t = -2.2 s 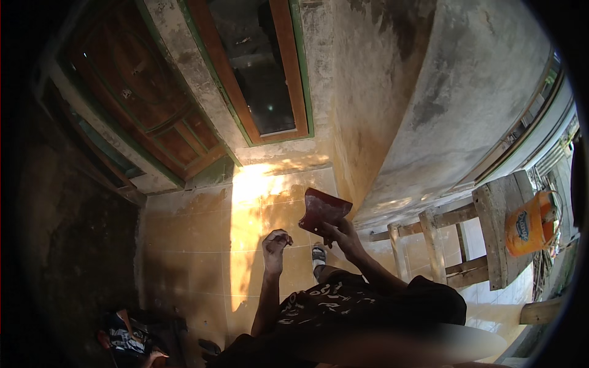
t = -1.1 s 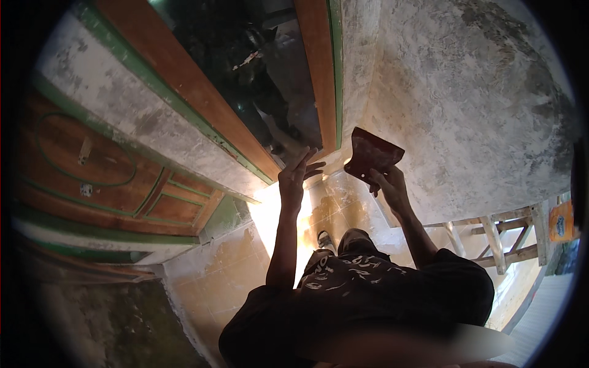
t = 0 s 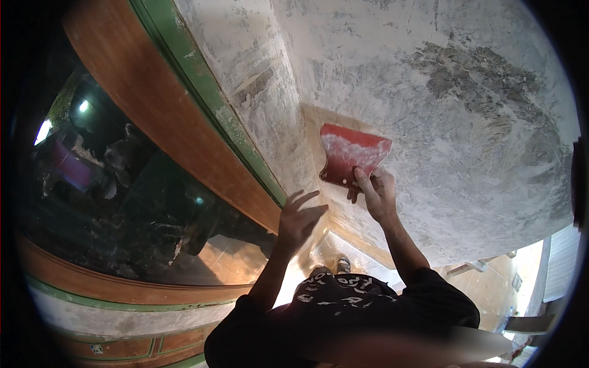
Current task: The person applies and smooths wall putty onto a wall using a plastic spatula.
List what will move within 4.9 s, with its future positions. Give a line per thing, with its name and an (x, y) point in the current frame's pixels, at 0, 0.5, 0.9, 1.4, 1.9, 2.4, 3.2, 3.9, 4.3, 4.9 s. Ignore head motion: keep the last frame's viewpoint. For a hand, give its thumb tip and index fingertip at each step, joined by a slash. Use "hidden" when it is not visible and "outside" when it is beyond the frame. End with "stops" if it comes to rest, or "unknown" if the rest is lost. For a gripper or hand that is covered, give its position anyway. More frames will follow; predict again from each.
red plastic putty spatula: (352, 155) (332, 105) (333, 79) (333, 76) (333, 77) (332, 75) (330, 76) (326, 68) (317, 56) (319, 61)
left hand: (323, 216)/(324, 207) (316, 110)/(329, 114) (321, 83)/(335, 87) (321, 78)/(336, 87) (320, 79)/(333, 90) (320, 77)/(332, 84) (316, 73)/(328, 84) (313, 69)/(324, 80) (306, 61)/(317, 73) (306, 60)/(320, 72)
right hand: (355, 172)/(349, 179) (336, 121)/(341, 128) (336, 81)/(347, 97) (338, 77)/(349, 98) (339, 78)/(348, 99) (340, 76)/(348, 98) (336, 73)/(347, 95) (333, 65)/(344, 88) (325, 57)/(336, 80) (325, 61)/(334, 83)

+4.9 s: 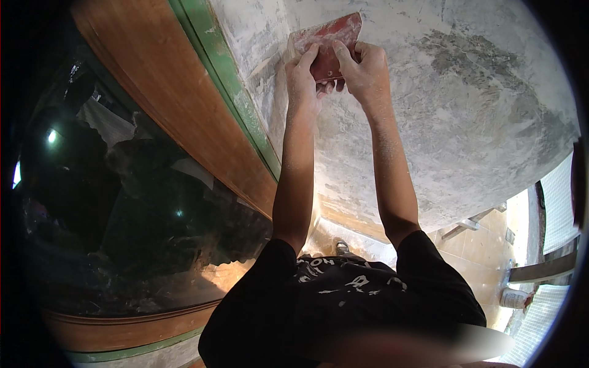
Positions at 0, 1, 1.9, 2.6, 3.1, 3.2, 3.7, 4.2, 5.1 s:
red plastic putty spatula: (327, 46) (337, 60) (337, 46) (334, 44) (334, 39) (331, 38) (333, 33) (327, 28) (338, 9)
left hand: (312, 45)/(326, 57) (320, 51)/(330, 68) (319, 38)/(328, 56) (315, 32)/(324, 48) (319, 33)/(325, 45) (317, 30)/(322, 40) (312, 25)/(319, 35) (311, 19)/(316, 30) (317, 4)/(325, 16)
right hand: (335, 46)/(342, 66) (342, 53)/(350, 83) (345, 41)/(349, 70) (341, 37)/(345, 65) (341, 35)/(348, 65) (341, 32)/(347, 62) (340, 27)/(345, 57) (334, 21)/(340, 50) (348, 7)/(348, 31)

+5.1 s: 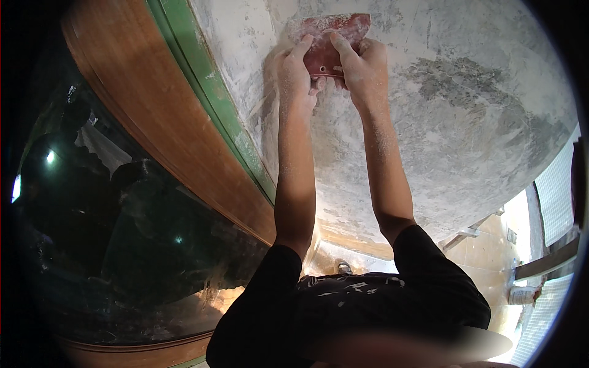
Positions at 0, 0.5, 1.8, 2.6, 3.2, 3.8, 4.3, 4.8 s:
red plastic putty spatula: (327, 42) (334, 42) (372, 77) (368, 66) (352, 62) (346, 49) (332, 22) (328, 79)
left hand: (307, 38)/(315, 50) (310, 35)/(321, 44) (356, 71)/(362, 80) (352, 61)/(357, 65) (333, 47)/(341, 54) (329, 41)/(338, 48) (315, 18)/(326, 25) (311, 72)/(323, 83)
right hand: (336, 40)/(338, 64) (343, 38)/(342, 65) (385, 71)/(384, 101) (381, 59)/(380, 89) (363, 47)/(365, 74) (358, 36)/(362, 61) (345, 10)/(346, 34) (334, 68)/(342, 89)

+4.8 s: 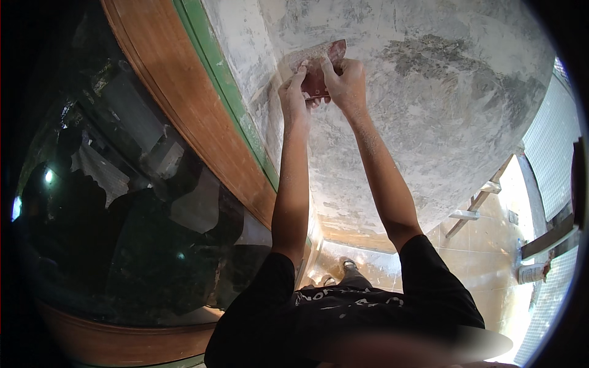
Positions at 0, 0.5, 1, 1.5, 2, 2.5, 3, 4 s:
red plastic putty spatula: (316, 70) (307, 70) (308, 70) (305, 58) (304, 42) (297, 28) (299, 30) (295, 22)
left hand: (301, 66)/(312, 74) (298, 69)/(299, 71) (296, 65)/(300, 67) (292, 54)/(291, 57) (288, 47)/(289, 46) (288, 34)/(264, 26) (287, 34)/(266, 28) (282, 26)/(272, 20)
right hand: (320, 60)/(328, 78) (315, 63)/(321, 83) (316, 62)/(322, 81) (313, 51)/(320, 69) (311, 33)/(316, 53) (303, 20)/(304, 34) (308, 18)/(307, 35) (302, 12)/(306, 26)

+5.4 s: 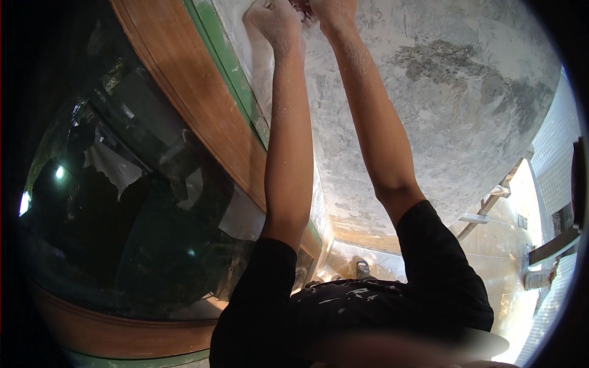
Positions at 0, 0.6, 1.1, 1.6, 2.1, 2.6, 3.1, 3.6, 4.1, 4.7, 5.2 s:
red plastic putty spatula: (301, 5) (324, 84) (375, 128) (393, 58) outside outside outside outside outside outside outside
left hand: outside (320, 100)/(318, 89) (355, 135)/(351, 132) (359, 97)/(351, 84) (362, 81)/(351, 54) (375, 84)/(356, 56) (375, 84)/(358, 56) unknown
right hand: outside (343, 87)/(343, 78) (386, 132)/(380, 117) (399, 61)/(400, 59) outside outside outside outside outside outside outside

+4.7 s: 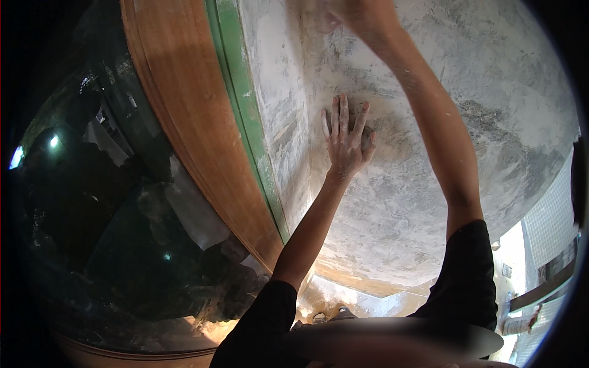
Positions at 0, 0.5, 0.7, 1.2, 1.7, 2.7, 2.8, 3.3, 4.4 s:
red plastic putty spatula: (329, 14) (336, 11) (314, 30) (389, 191) (369, 193) (347, 213) (340, 212) (330, 199) (336, 184)
left hand: (376, 132)/(365, 102) (373, 131)/(364, 101) (369, 132)/(363, 104) (361, 188)/(331, 161) (348, 207)/(333, 183) (339, 211)/(344, 212) (332, 211)/(337, 213) (320, 193)/(326, 196) (324, 176)/(330, 182)
right hand: outside outside (326, 9)/outside (395, 194)/(411, 181) (372, 200)/(381, 190) (350, 213)/(350, 226) (344, 212)/(346, 226) (333, 198)/(334, 217) (342, 184)/(338, 204)

